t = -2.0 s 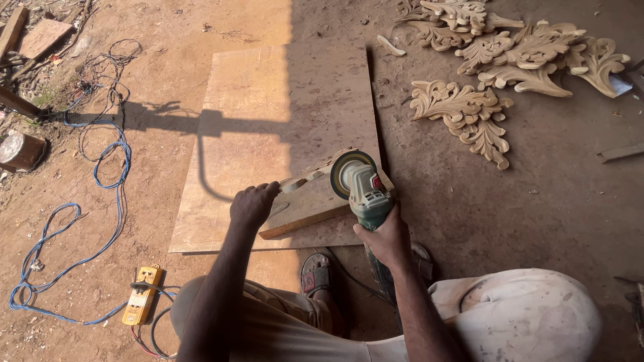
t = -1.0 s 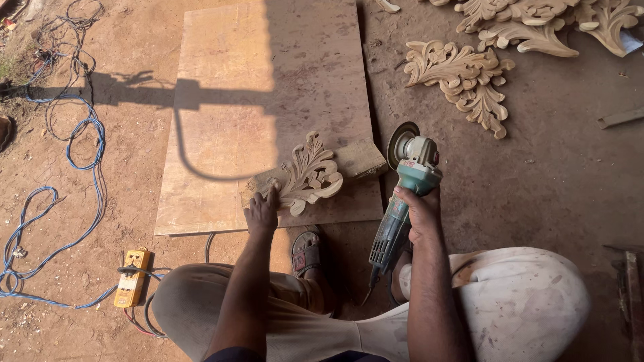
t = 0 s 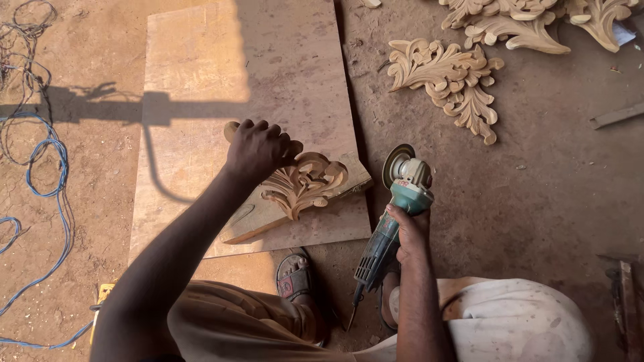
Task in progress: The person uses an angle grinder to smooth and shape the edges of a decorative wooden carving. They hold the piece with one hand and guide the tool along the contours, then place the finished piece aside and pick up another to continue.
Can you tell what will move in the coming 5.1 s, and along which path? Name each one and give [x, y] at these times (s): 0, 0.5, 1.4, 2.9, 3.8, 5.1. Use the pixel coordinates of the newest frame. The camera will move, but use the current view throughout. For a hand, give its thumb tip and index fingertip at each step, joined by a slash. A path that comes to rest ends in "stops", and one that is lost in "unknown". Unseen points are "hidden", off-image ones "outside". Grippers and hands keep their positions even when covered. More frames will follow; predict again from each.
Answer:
green angle grinder: [401, 206] [368, 214] [349, 222] [363, 216] [363, 215] [358, 212]
carved wooden leaf ornament: [297, 176] [269, 180] [275, 181] [273, 173] [269, 162] [269, 162]
left hand: [299, 163]/[280, 151] [274, 182]/[271, 174] [294, 193]/[291, 181] [271, 179]/[264, 178] [257, 174]/[249, 170] [255, 174]/[247, 168]
right hand: [389, 207]/[406, 193] [355, 219]/[378, 196] [336, 231]/[367, 205] [349, 223]/[364, 197] [351, 223]/[367, 195] [345, 234]/[371, 196]

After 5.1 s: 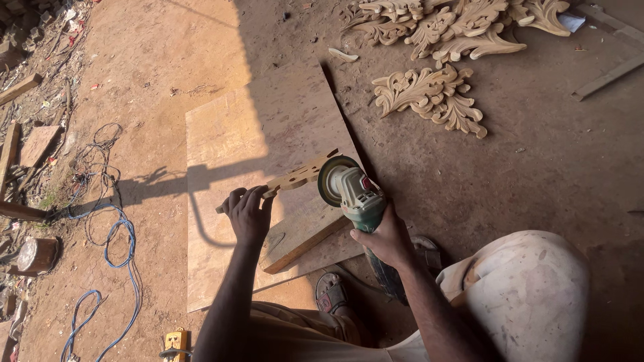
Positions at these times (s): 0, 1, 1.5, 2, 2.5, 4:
green angle grinder: [365, 211] [360, 225] [374, 216] [385, 206] [382, 210] [350, 223]
carved wooden leaf ornament: [284, 182] [290, 196] [282, 191] [264, 205] [269, 196] [289, 203]
left hand: [274, 194]/[266, 190] [303, 205]/[300, 196] [275, 196]/[268, 197] [243, 202]/[235, 194] [244, 182]/[240, 181] [301, 190]/[295, 190]
right hand: [357, 232]/[375, 196] [348, 236]/[366, 206] [362, 225]/[372, 206] [372, 212]/[382, 189] [366, 216]/[377, 194] [340, 240]/[367, 203]

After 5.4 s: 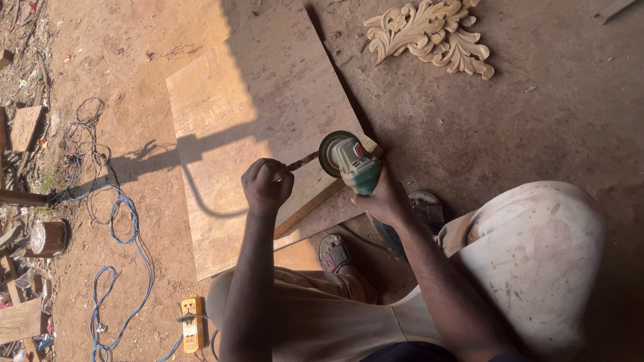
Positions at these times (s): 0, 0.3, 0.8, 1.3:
carved wooden leaf ornament: [287, 169] [273, 175] [274, 188] [290, 175]
left hand: [284, 165]/[278, 172] [290, 164]/[285, 169] [314, 171]/[309, 173] [306, 171]/[300, 175]

